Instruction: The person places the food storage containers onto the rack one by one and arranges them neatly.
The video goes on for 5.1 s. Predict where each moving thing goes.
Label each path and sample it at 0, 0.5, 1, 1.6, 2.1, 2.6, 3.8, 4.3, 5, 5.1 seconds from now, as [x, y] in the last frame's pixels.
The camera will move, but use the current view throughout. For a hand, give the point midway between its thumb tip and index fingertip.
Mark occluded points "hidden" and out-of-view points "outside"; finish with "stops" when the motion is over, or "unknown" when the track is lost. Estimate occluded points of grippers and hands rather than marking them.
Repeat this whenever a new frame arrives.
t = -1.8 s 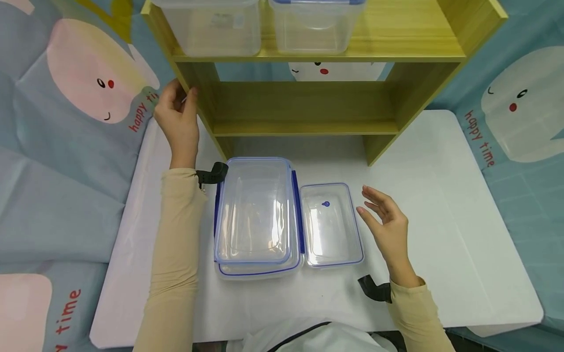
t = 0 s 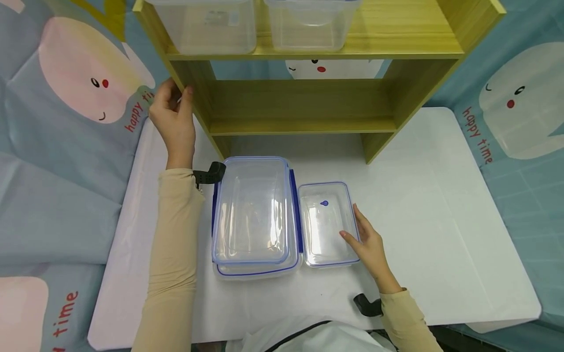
deep clear container with blue lid valve: [329, 224] [330, 226] [330, 226] [329, 222] [330, 208] [330, 208] [333, 205] [337, 198] [347, 188] [349, 187]
right hand: [344, 221] [347, 230] [345, 240] [342, 241] [341, 228] [339, 230] [345, 225] [350, 221] [362, 218] [364, 218]

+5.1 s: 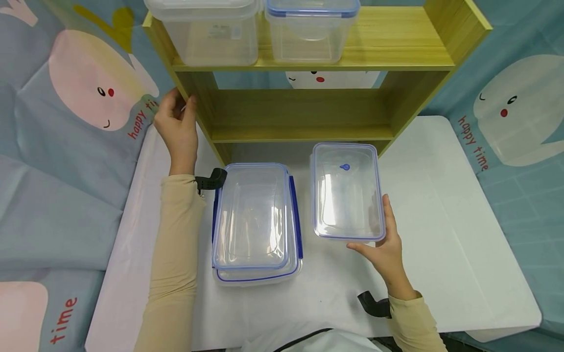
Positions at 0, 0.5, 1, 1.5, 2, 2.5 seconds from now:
deep clear container with blue lid valve: [347, 192] [355, 186] [359, 182] [365, 174] [383, 163] [406, 147]
right hand: [362, 223] [373, 220] [380, 219] [386, 215] [401, 208] [420, 197]

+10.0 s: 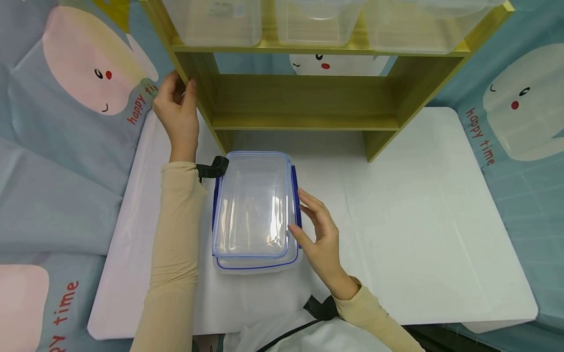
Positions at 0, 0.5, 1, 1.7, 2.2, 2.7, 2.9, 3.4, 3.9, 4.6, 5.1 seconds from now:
clear container with light blue rim: [253, 205] [253, 205] [258, 199] [257, 199] [269, 193] [267, 194] [266, 194] [270, 191] [272, 194] [268, 192] [276, 189]
right hand: [289, 209] [270, 233] [280, 224] [275, 227] [292, 218] [289, 218] [287, 217] [293, 213] [296, 214] [286, 214] [294, 215]

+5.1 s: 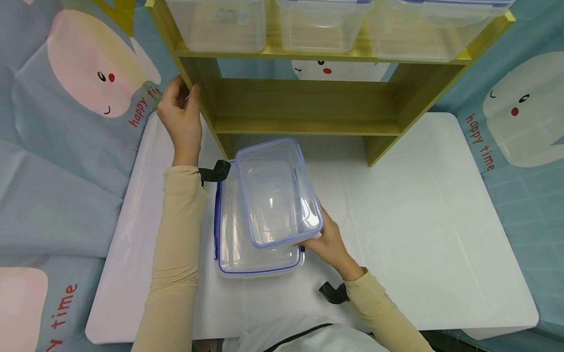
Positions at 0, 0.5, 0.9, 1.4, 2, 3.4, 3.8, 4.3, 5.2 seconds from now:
clear container with light blue rim: [278, 193] [290, 187] [307, 170] [313, 141] [308, 124] [293, 104] [293, 103] [287, 99] [281, 95]
right hand: [296, 219] [305, 220] [321, 211] [326, 178] [322, 157] [308, 133] [312, 135] [306, 130] [301, 127]

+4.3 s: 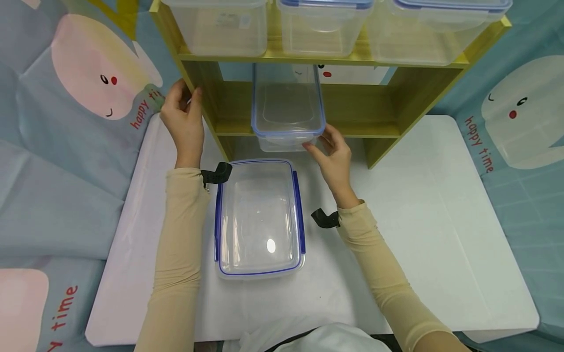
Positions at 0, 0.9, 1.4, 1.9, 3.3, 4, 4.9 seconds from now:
large clear container with dark blue clips: [260, 218] [260, 218] [260, 218] [260, 218] [260, 217] [260, 216] [287, 213]
right hand: [306, 132] [301, 129] [306, 138] [312, 159] [292, 233] [289, 229] [321, 217]

